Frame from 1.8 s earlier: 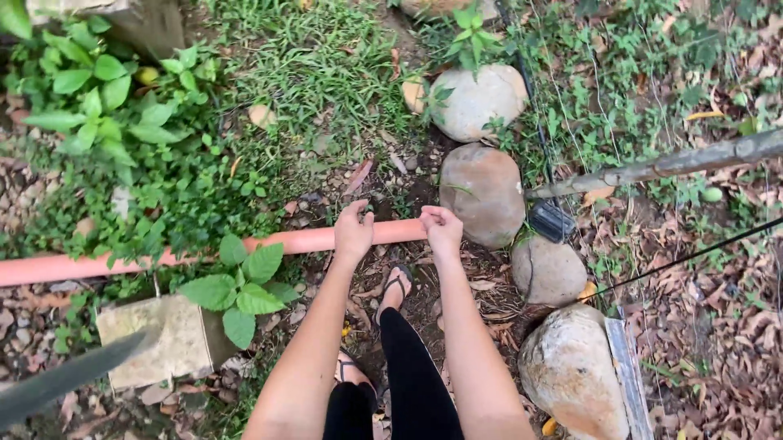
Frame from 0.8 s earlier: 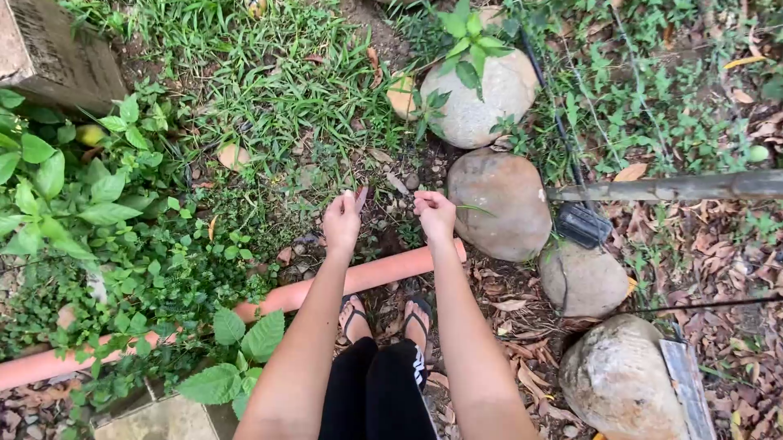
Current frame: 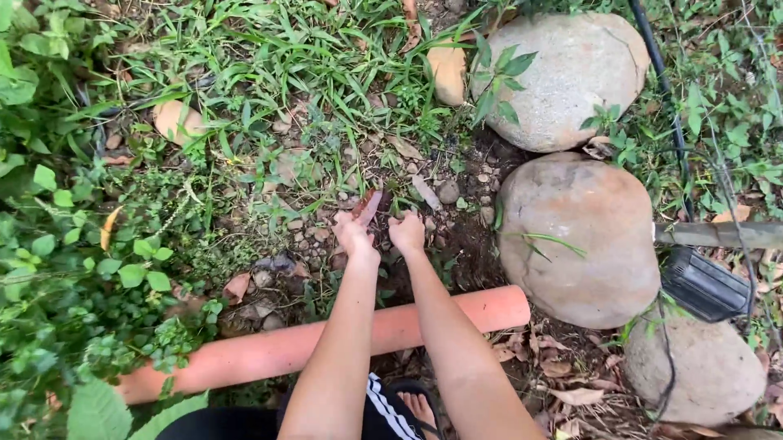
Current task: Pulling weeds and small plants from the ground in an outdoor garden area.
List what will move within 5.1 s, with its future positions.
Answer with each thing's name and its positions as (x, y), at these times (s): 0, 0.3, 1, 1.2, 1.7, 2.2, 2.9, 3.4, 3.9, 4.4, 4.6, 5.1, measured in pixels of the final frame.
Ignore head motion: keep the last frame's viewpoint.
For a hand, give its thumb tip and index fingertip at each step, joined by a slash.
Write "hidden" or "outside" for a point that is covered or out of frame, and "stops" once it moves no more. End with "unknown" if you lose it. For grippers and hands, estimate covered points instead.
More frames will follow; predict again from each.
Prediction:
long leafy weed: (328, 189) (293, 215) (276, 278) (312, 306) (353, 323) outside hidden hidden hidden hidden hidden hidden
left hand: (346, 212)/(355, 213) (367, 225)/(373, 228) (354, 243)/(342, 245) (356, 236)/(359, 257) (384, 245)/(390, 247) outside unknown
right hand: (393, 218)/(398, 217) (383, 229)/(384, 231) (371, 238)/(367, 238) (368, 235)/(361, 236) (393, 218)/(385, 219) outside unknown

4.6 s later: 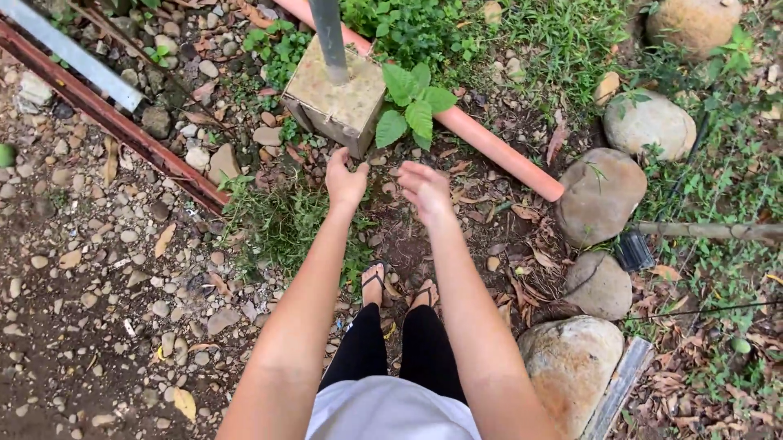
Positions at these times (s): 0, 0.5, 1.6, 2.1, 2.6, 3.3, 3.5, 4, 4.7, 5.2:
bunch of small green weeds: hidden hidden hidden hidden hidden (505, 188) (515, 188) (511, 198) (493, 198) (481, 199)
left hand: (364, 165)/(344, 148) (487, 131)/(481, 118) (553, 130)/(548, 124) (526, 158)/(520, 153) (504, 175)/(503, 167) (486, 187)/(485, 185) (487, 186)/(485, 184) (512, 189)/(509, 190) (505, 189)/(504, 190) (483, 185)/(482, 185)
right hand: (404, 177)/(405, 164) (589, 171)/(590, 164) (605, 139)/(604, 135) (543, 165)/(541, 161) (511, 185)/(512, 184) (502, 192)/(507, 187) (513, 186)/(515, 188) (512, 195)/(513, 193) (502, 188)/(503, 189) (500, 196)/(501, 202)

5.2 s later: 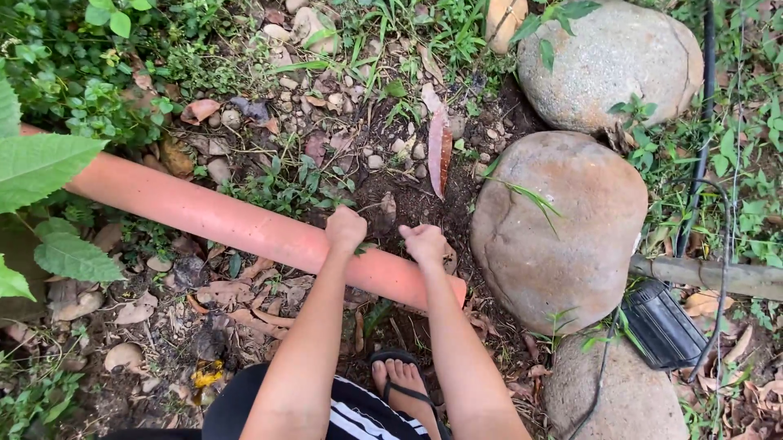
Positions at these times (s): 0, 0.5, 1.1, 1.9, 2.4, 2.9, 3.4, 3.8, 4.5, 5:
bunch of small green weeds: (362, 248) (370, 245) (389, 238) (369, 226) (369, 229) (361, 209) (348, 192) (366, 196) (343, 165) (336, 159)
left hand: (356, 219)/(356, 218) (373, 207)/(377, 210) (389, 199)/(391, 203) (362, 195)/(362, 201) (352, 198)/(358, 196) (334, 188)/(343, 189) (326, 185)/(338, 185) (347, 183)/(353, 183) (330, 173)/(339, 175) (328, 171)/(337, 169)
right hand: (402, 229)/(410, 238) (410, 231)/(413, 245) (418, 205)/(414, 209) (404, 199)/(396, 190) (390, 212)/(388, 210) (377, 189)/(373, 181) (376, 167)/(372, 165) (384, 172)/(380, 173) (376, 137)/(376, 139) (377, 130)/(370, 125)

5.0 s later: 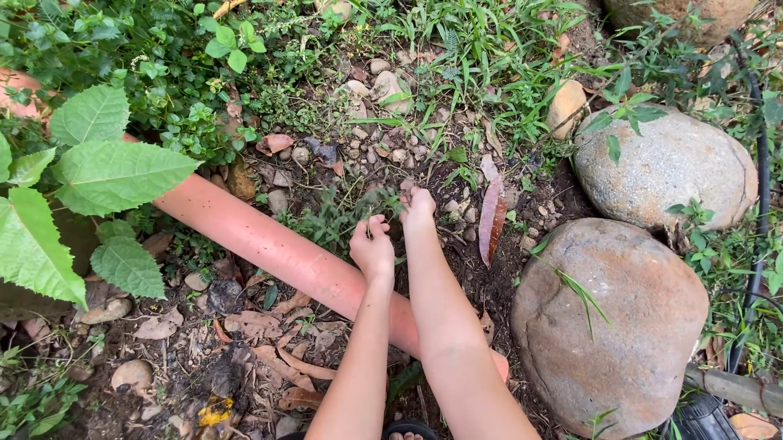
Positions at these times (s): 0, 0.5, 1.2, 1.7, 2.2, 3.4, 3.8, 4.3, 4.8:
bunch of small green weeds: (374, 208) (390, 227) (394, 212) (400, 211) (401, 213) (384, 189) (391, 196) (336, 209) (316, 210)
left hand: (373, 219)/(381, 218) (384, 222)/(390, 223) (397, 218)/(401, 219) (401, 219)/(401, 221) (403, 218)/(401, 227) (375, 192)/(376, 198) (385, 199)/(384, 204) (348, 215)/(348, 218) (326, 213)/(324, 215)
right hand: (413, 186)/(407, 182) (431, 203)/(431, 202) (419, 180)/(419, 184) (421, 197)/(416, 196) (431, 191)/(423, 190) (416, 188)/(418, 184) (418, 215)/(419, 214) (364, 240)/(360, 207) (339, 224)/(349, 201)

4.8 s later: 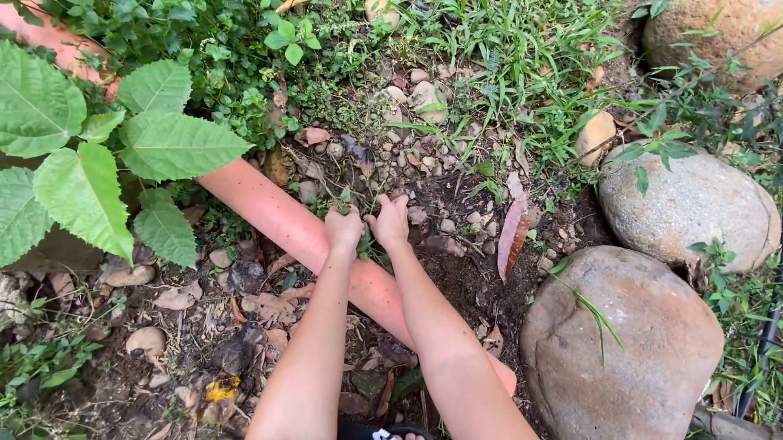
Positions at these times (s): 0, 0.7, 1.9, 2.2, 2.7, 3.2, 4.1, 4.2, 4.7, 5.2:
bunch of small green weeds: (345, 202) (368, 197) (401, 196) (411, 118) hidden hidden hidden hidden hidden hidden
left hand: (355, 205)/(351, 208) (367, 215)/(361, 212) (396, 205)/(380, 197) (415, 130)/(385, 130) unknown
right hand: (366, 218)/(379, 197) (381, 210)/(375, 207) (423, 201)/(414, 202) (462, 138)/(443, 141) unknown

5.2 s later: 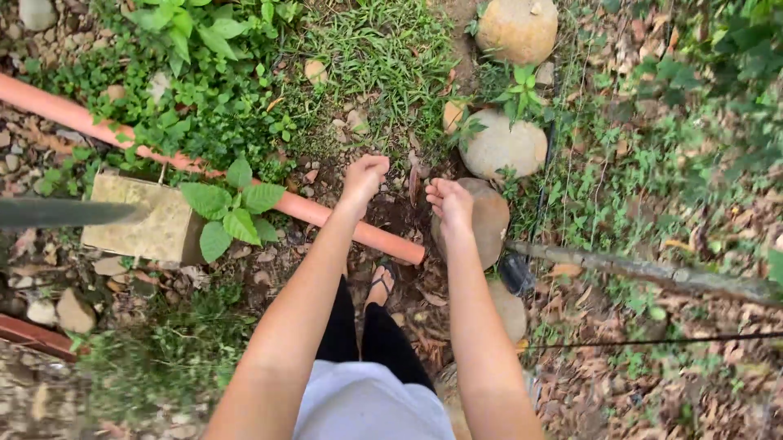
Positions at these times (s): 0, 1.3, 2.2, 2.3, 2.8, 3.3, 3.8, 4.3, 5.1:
thin grass-like weed: hidden hidden hidden hidden (432, 149) (433, 157) (448, 105) (439, 86) (406, 134)
left hand: (388, 164)/(391, 157) (423, 93)/(427, 89) (431, 99)/(432, 104) (428, 112)/(430, 116) (419, 156)/(421, 151) (428, 162)/(432, 163) (450, 98)/(451, 101) (446, 84)/(450, 83) (356, 126)/(353, 126)
right hand: (442, 183)/(434, 183) (465, 108)/(465, 104) (455, 105)/(449, 101) (451, 110)/(446, 105) (436, 156)/(436, 160) (434, 154)/(430, 156) (451, 101)/(446, 109) (447, 92)/(442, 95) (401, 141)/(403, 138)

